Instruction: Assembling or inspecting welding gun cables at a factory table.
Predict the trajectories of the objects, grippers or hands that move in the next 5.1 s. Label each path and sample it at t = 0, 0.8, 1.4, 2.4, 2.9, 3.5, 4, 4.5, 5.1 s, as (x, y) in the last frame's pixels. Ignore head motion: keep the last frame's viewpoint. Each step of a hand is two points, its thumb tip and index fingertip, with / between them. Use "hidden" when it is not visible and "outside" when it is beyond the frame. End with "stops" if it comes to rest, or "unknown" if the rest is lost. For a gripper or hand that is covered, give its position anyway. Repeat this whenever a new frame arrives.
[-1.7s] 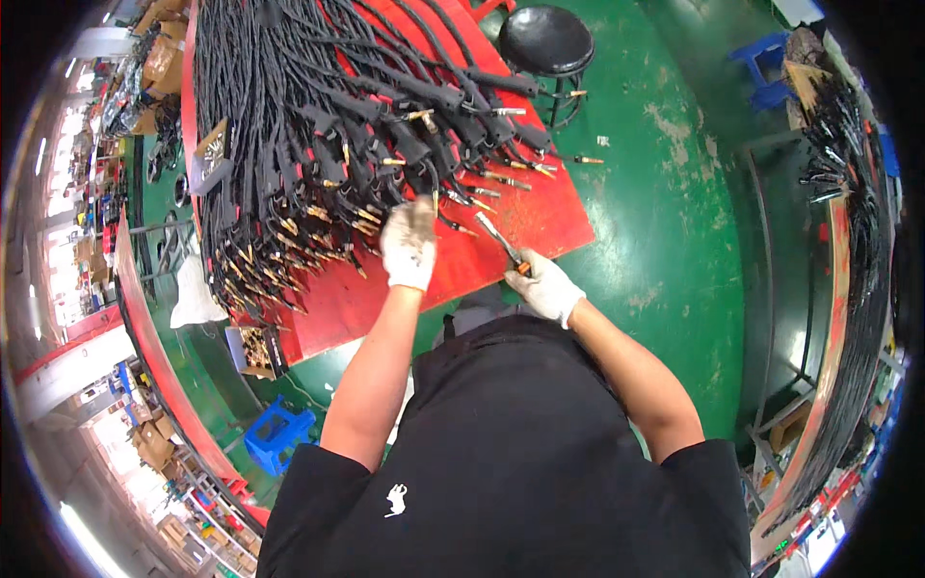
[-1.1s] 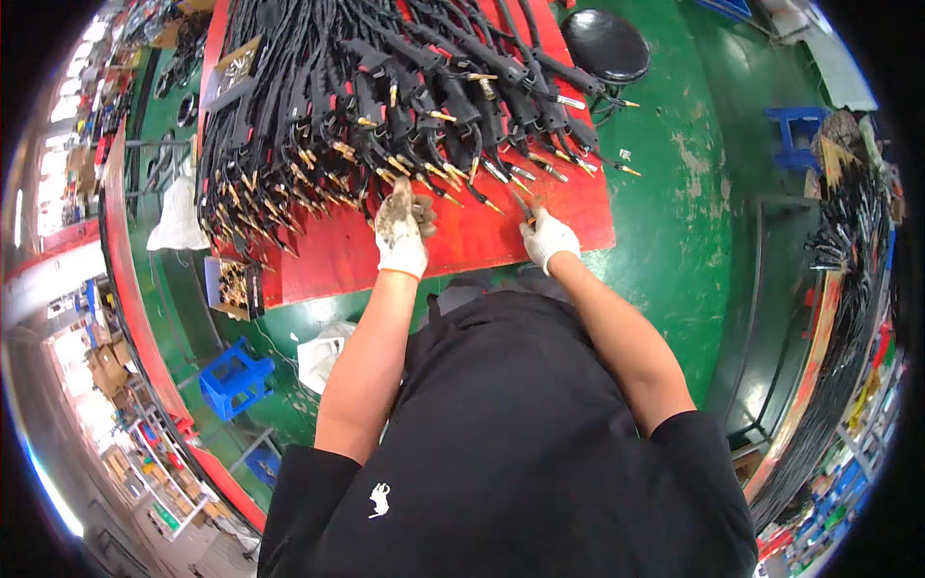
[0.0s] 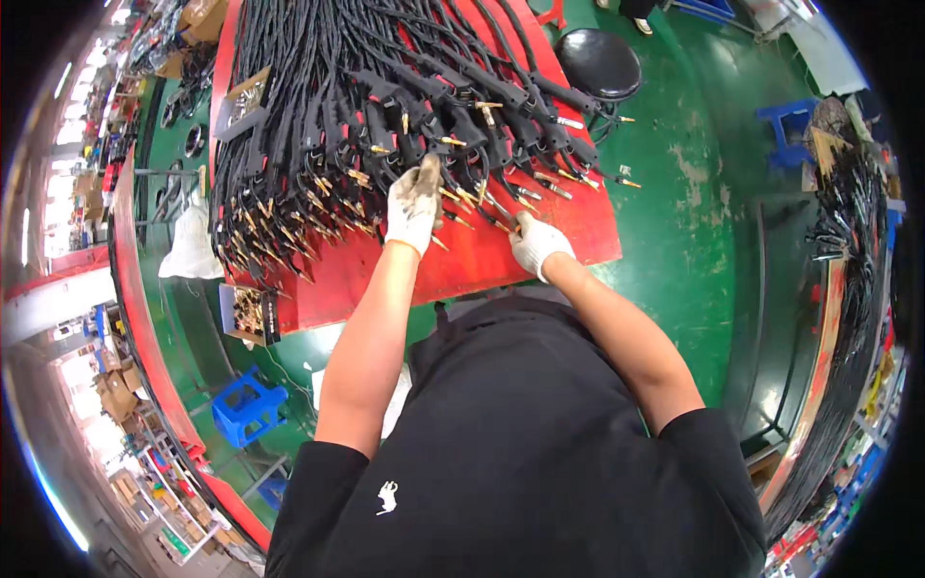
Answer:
orange-handled pliers: (507, 217) (508, 213) (510, 245) (550, 225) (564, 219) (584, 214) (521, 168) (517, 161) (512, 152)
handful of metal nozzles: hidden hidden hidden (428, 268) (354, 408) (354, 324) (372, 187) hidden hidden
left hand: (438, 166)/(444, 184) (473, 168)/(460, 166) (460, 174)/(448, 178) (415, 244)/(424, 255) (339, 398)/(351, 387) (351, 304)/(345, 304) (378, 169)/(374, 163) (285, 211)/(298, 211) (392, 123)/(389, 113)
right hand: (517, 234)/(523, 225) (515, 231)/(522, 224) (529, 267)/(532, 269) (565, 246)/(566, 231) (574, 232)/(576, 225) (580, 233)/(582, 228) (519, 174)/(518, 176) (511, 174)/(513, 177) (504, 162)/(507, 165)

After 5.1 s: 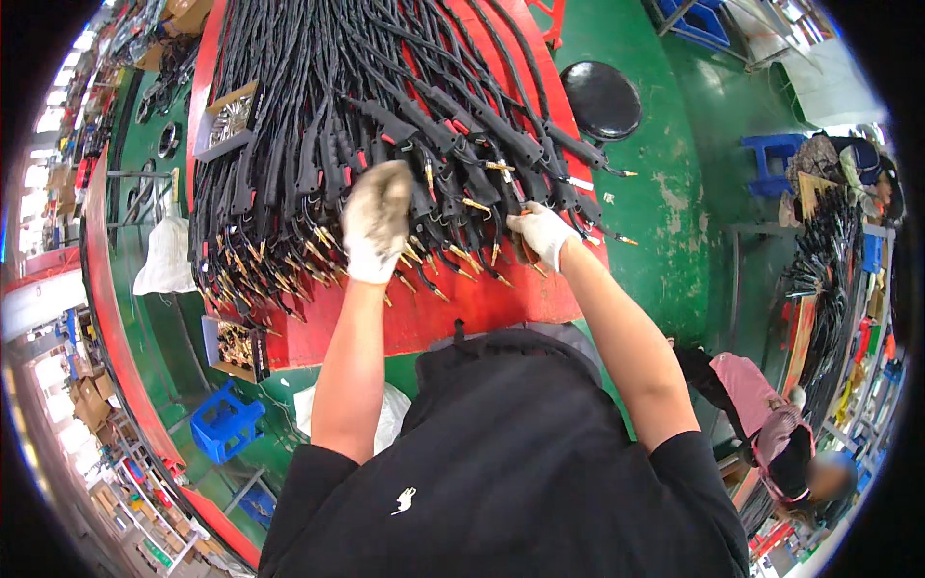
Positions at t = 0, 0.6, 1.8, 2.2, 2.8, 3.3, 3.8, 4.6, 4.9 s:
orange-handled pliers: (517, 207) (492, 195) (557, 269) (551, 266) (593, 236) (587, 202) (566, 202) (560, 262) (533, 291)
black welding gun with red trigger: (387, 123) (387, 123) (394, 99) (390, 130) (390, 130) (390, 130) (390, 130) hidden hidden
left hand: (403, 180)/(399, 166) (477, 139)/(463, 154) (408, 74)/(429, 84) (438, 146)/(431, 143) (525, 173)/(528, 181) (532, 169)/(534, 183) (513, 166)/(514, 178) (402, 190)/(382, 210) (465, 243)/(468, 248)
right hand: (510, 217)/(512, 218) (484, 225)/(487, 232) (545, 302)/(553, 296) (541, 303)/(550, 298) (601, 259)/(598, 249) (607, 226)/(599, 218) (586, 230)/(577, 225) (566, 294)/(564, 283) (549, 319)/(550, 306)

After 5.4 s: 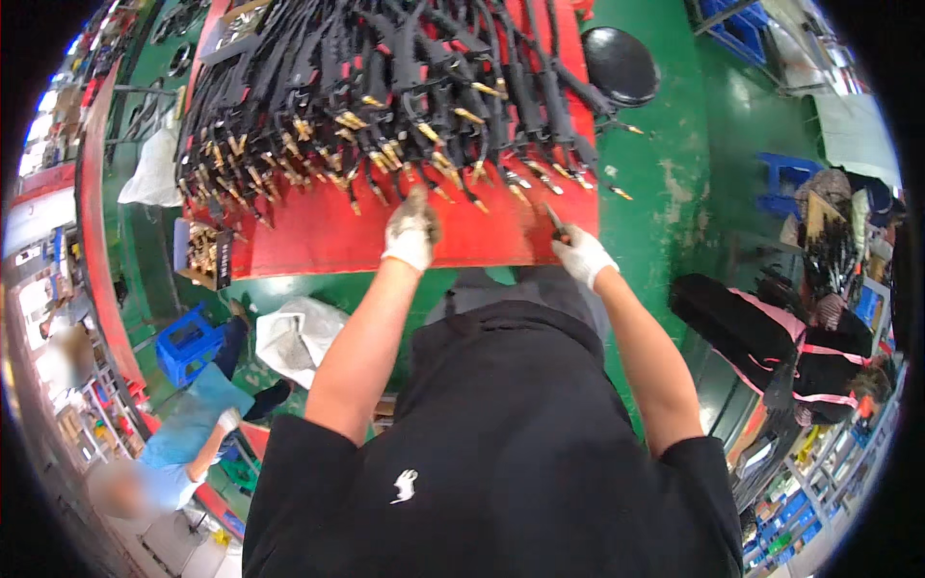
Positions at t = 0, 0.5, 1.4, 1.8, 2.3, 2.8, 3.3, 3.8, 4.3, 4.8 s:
orange-handled pliers: (556, 223) (531, 198) (523, 190) (516, 176) (503, 180) (563, 225) (553, 236) (556, 210) (554, 197) (551, 182)
handful of metal nozzles: (425, 223) (426, 266) hidden hidden hidden hidden (486, 206) (468, 225) hidden hidden
left hand: (420, 188)/(422, 213) (409, 233)/(419, 254) (466, 156)/(466, 158) (458, 144)/(456, 163) (469, 147)/(470, 162) (457, 172)/(465, 174) (487, 184)/(489, 203) (464, 193)/(475, 209) (523, 154)/(502, 164) (508, 151)/(500, 155)
right hand: (557, 244)/(562, 236) (544, 222)/(547, 216) (528, 222)/(525, 213) (519, 220)/(521, 213) (499, 220)/(509, 213) (572, 259)/(572, 254) (563, 254)/(561, 245) (562, 232)/(564, 225) (561, 231)/(563, 231) (558, 215)/(554, 215)

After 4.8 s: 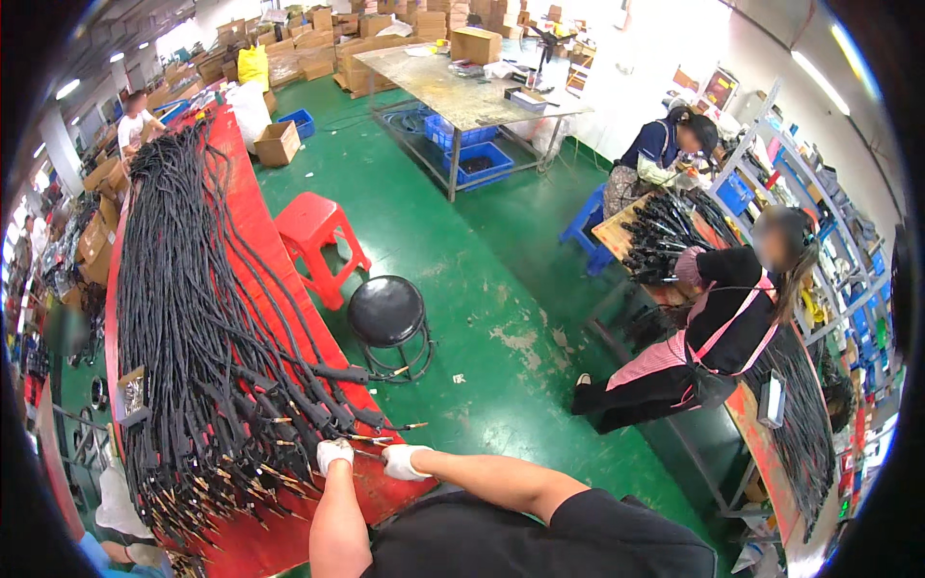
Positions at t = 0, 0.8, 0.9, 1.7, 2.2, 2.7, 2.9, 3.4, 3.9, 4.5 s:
orange-handled pliers: (373, 454) (388, 467) (385, 473) (409, 444) (394, 450) (388, 454) (388, 460) (401, 454) (379, 544) (373, 552)
handful of metal nozzles: hidden hidden hidden (331, 520) (347, 472) (348, 473) (349, 474) (350, 475) (370, 553) outside
left hand: (343, 443)/(341, 448) (363, 461)/(365, 451) (367, 467)/(367, 461) (309, 503)/(323, 515) (348, 464)/(350, 465) (361, 460)/(361, 458) (354, 453)/(361, 455) (342, 473)/(342, 463) (344, 558)/(359, 555) outside
right hand: (393, 473)/(394, 472) (404, 493)/(407, 487) (403, 494)/(404, 487) (427, 454)/(430, 448) (410, 461)/(411, 455) (407, 463)/(408, 455) (407, 470)/(414, 468) (413, 466)/(415, 462) (396, 543)/(392, 542) (384, 554)/(382, 546)

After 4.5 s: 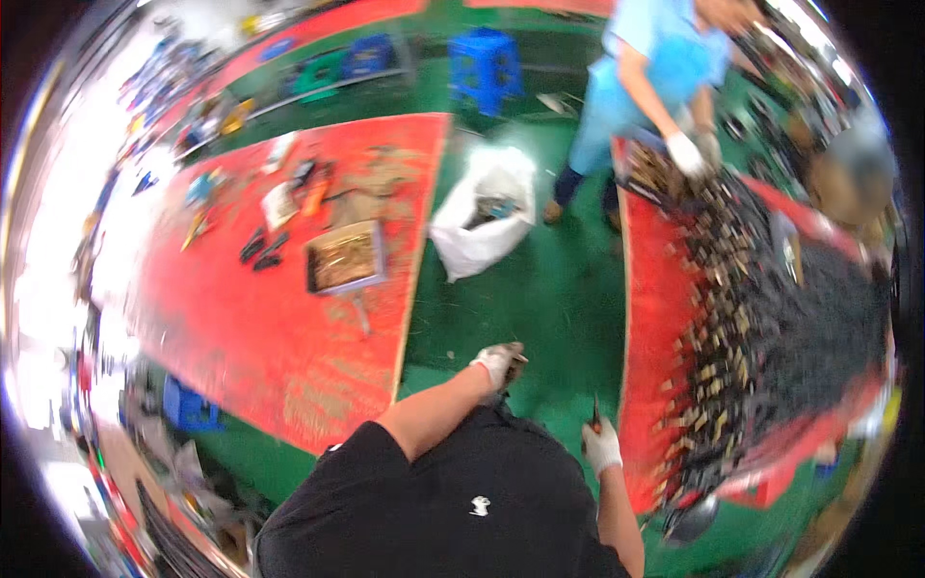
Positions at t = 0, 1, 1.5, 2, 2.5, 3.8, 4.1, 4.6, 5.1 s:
orange-handled pliers: (596, 416) (592, 450) (608, 453) (611, 481) (664, 545) (697, 486) (699, 488) (707, 484) (656, 438)
black welding gun with cable: (705, 507) (705, 507) (705, 507) (705, 507) (705, 507) (703, 473) (700, 474) (711, 471) hidden
left hand: (524, 344)/(527, 359) (567, 410)/(562, 405) (522, 359)/(513, 358) (492, 350)/(485, 344) (535, 356)/(529, 357) (552, 401)/(545, 391) (551, 395)/(547, 388) (447, 390)/(442, 391) (508, 349)/(505, 351)
right hand: (589, 427)/(593, 427) (582, 451)/(584, 455) (599, 458)/(603, 459) (601, 482)/(601, 485) (657, 541)/(654, 545) (694, 481)/(695, 482) (692, 486)/(693, 490) (709, 478)/(712, 482) (609, 415)/(617, 410)

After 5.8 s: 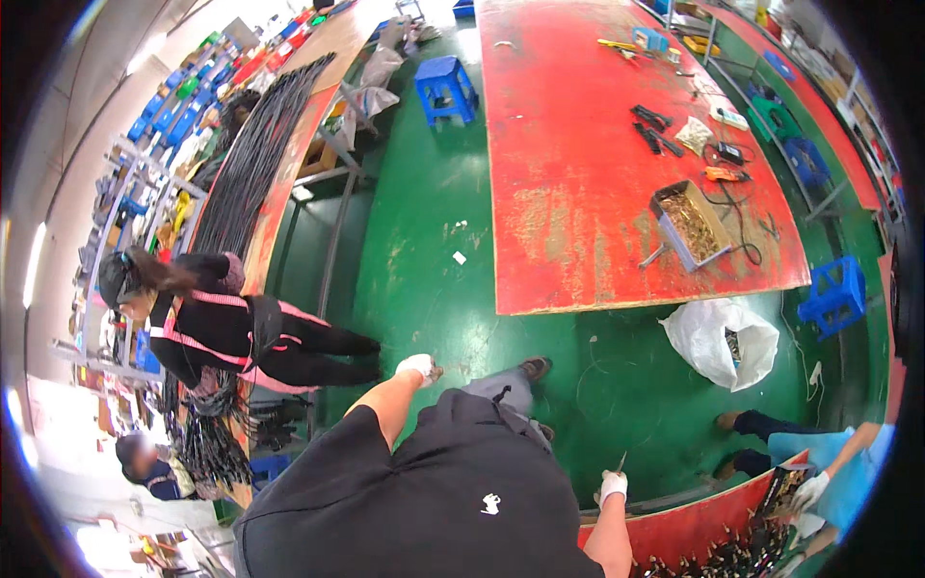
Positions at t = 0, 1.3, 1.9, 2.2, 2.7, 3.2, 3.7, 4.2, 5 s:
orange-handled pliers: (620, 468) (547, 282) (542, 210) (540, 175) (514, 114) (516, 97) (524, 86) (477, 98) (425, 86)
left hand: (445, 371)/(434, 373) (377, 308)/(376, 314) (377, 252)/(377, 261) (392, 273)/(391, 283) (379, 141)/(380, 147) (396, 159)/(398, 164) (434, 77)/(432, 83) (423, 95)/(418, 101) (437, 61)/(442, 71)
right hand: (607, 471)/(613, 470) (534, 285)/(544, 283) (534, 212)/(542, 207) (530, 180)/(536, 180) (506, 118)/(513, 116) (508, 99)/(514, 99) (517, 88)/(521, 87) (469, 99)/(480, 99) (419, 83)/(425, 89)

